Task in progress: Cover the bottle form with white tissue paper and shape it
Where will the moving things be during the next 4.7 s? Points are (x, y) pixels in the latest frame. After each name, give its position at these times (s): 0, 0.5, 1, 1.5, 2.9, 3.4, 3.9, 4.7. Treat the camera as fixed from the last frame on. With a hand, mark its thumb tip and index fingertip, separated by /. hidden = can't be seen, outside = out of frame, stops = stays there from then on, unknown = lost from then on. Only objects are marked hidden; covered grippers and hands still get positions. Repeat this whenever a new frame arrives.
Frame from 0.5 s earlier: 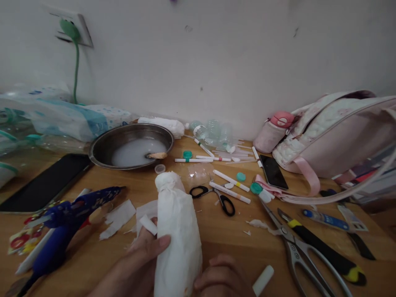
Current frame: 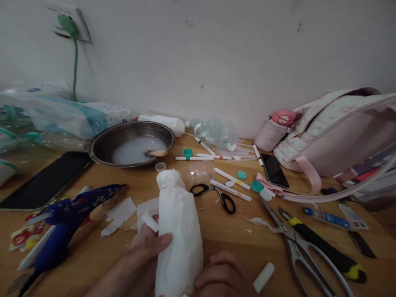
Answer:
orange marker: hidden (195, 295) (197, 293) (198, 294) (203, 292) hidden hidden (203, 290)
right hand: outside/(169, 286) outside/(162, 294) outside (172, 277)/(179, 271) (172, 276)/(176, 271) outside/(169, 280) unknown

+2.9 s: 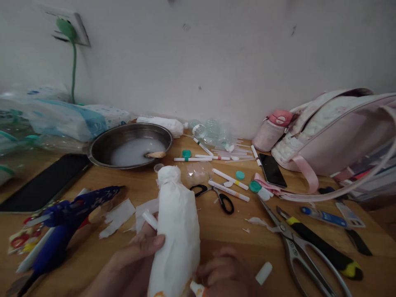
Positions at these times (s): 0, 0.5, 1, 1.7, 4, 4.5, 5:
left hand: (167, 221)/(178, 195) (184, 240)/(169, 213) (182, 239)/(169, 204) (182, 243)/(170, 207) (178, 236)/(176, 206) unknown
right hand: (169, 275)/(174, 271) outside/(167, 280) unknown

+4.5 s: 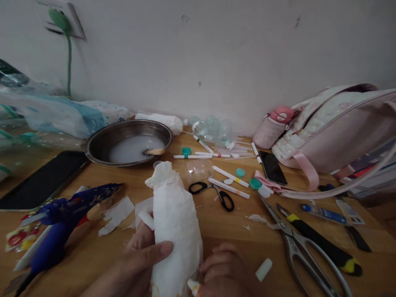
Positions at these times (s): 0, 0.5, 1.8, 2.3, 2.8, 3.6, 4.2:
orange marker: (196, 289) (202, 289) (188, 294) (190, 291) (197, 289) (195, 290) (207, 287)
right hand: (199, 293)/(197, 295) outside/(180, 263) outside (196, 296)/(189, 296) (179, 276)/(187, 272) (189, 291)/(187, 289) (195, 228)/(202, 220)

